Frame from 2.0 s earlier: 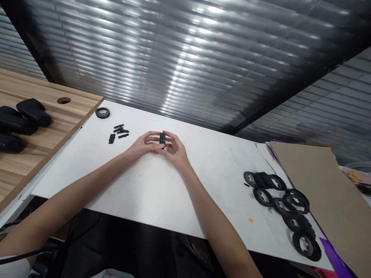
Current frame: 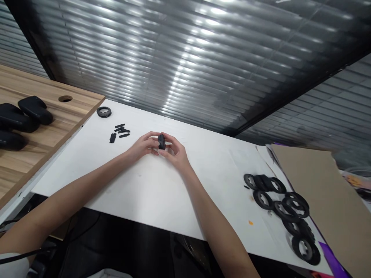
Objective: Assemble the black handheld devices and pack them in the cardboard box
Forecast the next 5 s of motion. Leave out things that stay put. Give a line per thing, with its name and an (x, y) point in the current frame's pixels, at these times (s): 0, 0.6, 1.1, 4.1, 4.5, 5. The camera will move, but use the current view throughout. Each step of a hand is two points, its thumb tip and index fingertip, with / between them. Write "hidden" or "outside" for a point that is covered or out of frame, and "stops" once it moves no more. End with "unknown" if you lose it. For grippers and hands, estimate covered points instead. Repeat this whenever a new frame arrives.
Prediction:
black handheld device body: hidden hidden hidden (81, 171) (141, 150) (146, 152)
left hand: (159, 144)/(162, 136) (159, 145)/(162, 138) (159, 146)/(161, 139) (104, 141)/(106, 138) (148, 133)/(154, 141) (156, 136)/(160, 141)

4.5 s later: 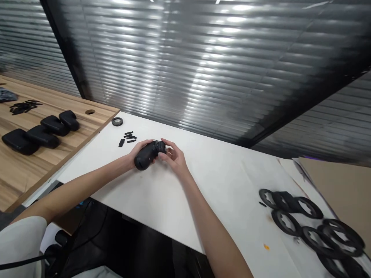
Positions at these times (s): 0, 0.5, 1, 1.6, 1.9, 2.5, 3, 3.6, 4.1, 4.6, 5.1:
black ring cap: (162, 148) (164, 149) (165, 152) (167, 154) (170, 153) (170, 156) (169, 158) (170, 157) (174, 157) (172, 156) (172, 163)
black handheld device body: (147, 155) (151, 158) (152, 163) (152, 167) (158, 159) (155, 163) (153, 163) (156, 162) (158, 164) (160, 165) (161, 174)
left hand: (154, 140)/(158, 148) (161, 143)/(165, 148) (165, 143)/(168, 153) (169, 148)/(166, 154) (160, 145)/(166, 150) (163, 148)/(169, 157) (163, 150)/(164, 161) (165, 150)/(168, 157) (166, 149)/(170, 159) (165, 149)/(168, 159) (173, 155)/(168, 154)
right hand: (159, 153)/(160, 141) (162, 152)/(161, 142) (164, 156)/(162, 145) (163, 155)/(165, 148) (168, 150)/(168, 145) (169, 150)/(168, 149) (165, 154)/(163, 152) (167, 155)/(164, 152) (174, 152)/(169, 149) (172, 151)/(170, 148) (169, 149)/(163, 148)

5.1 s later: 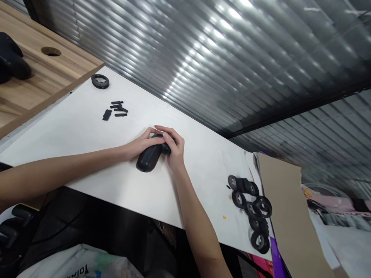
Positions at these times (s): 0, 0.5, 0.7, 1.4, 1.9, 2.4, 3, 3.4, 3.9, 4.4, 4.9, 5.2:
black ring cap: (166, 146) (171, 147) (171, 147) (170, 148) (168, 151) (164, 150) (168, 133) (165, 129) stops
black handheld device body: (151, 155) (152, 154) (152, 154) (151, 155) (149, 159) (147, 157) (148, 141) (145, 137) stops
left hand: (169, 138)/(161, 135) (172, 134)/(169, 138) (171, 135)/(168, 139) (172, 137)/(167, 140) (168, 138)/(168, 142) (164, 136)/(160, 147) (165, 127)/(157, 128) (163, 124)/(158, 130) (163, 127)/(157, 136) (148, 113)/(164, 135) (150, 113)/(163, 134) (154, 112)/(163, 136)
right hand: (166, 132)/(158, 128) (173, 130)/(157, 129) (169, 132)/(161, 126) (168, 133)/(160, 125) (167, 140)/(154, 137) (165, 142)/(153, 139) (168, 129)/(163, 129) unknown

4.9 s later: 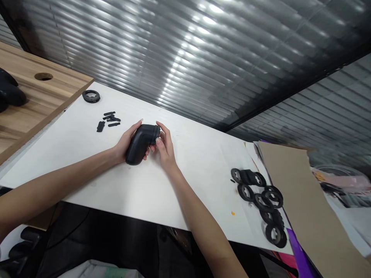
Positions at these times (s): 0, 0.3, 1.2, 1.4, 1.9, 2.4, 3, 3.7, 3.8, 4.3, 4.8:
black ring cap: (157, 133) (158, 133) (159, 135) (160, 138) (155, 139) (152, 135) (149, 132) (156, 144) stops
black handheld device body: (140, 143) (141, 143) (148, 147) (148, 151) (136, 146) (133, 142) (131, 140) (133, 149) stops
left hand: (142, 119)/(158, 138) (145, 118)/(158, 139) (152, 122)/(161, 139) (154, 126)/(159, 140) (152, 127)/(151, 144) (146, 121)/(152, 140) (142, 122)/(150, 136) unknown
right hand: (156, 138)/(154, 122) (158, 136)/(155, 123) (164, 129)/(153, 131) (163, 129)/(159, 137) (158, 129)/(160, 140) (157, 129)/(159, 140) (154, 132)/(155, 136) (156, 145)/(142, 128) (155, 146)/(142, 127) (155, 148)/(143, 135) (156, 147)/(142, 135)

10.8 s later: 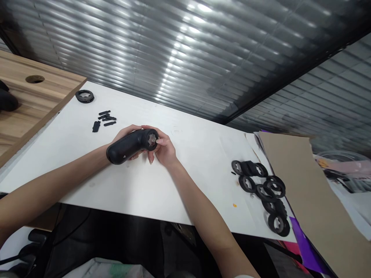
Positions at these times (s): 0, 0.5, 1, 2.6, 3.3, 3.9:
black ring cap: (151, 140) (143, 126) (146, 127) (161, 172) (156, 170) (141, 119)
black handheld device body: (128, 146) (126, 137) (133, 137) (156, 155) (155, 156) (145, 132)
left hand: (145, 127)/(143, 146) (138, 121)/(143, 132) (137, 122)/(146, 131) (154, 158)/(169, 140) (161, 169)/(166, 149) (151, 127)/(149, 129)
right hand: (155, 141)/(138, 129) (163, 127)/(160, 129) (161, 122)/(159, 132) (168, 121)/(160, 135) (179, 118)/(165, 134) (204, 125)/(185, 139)

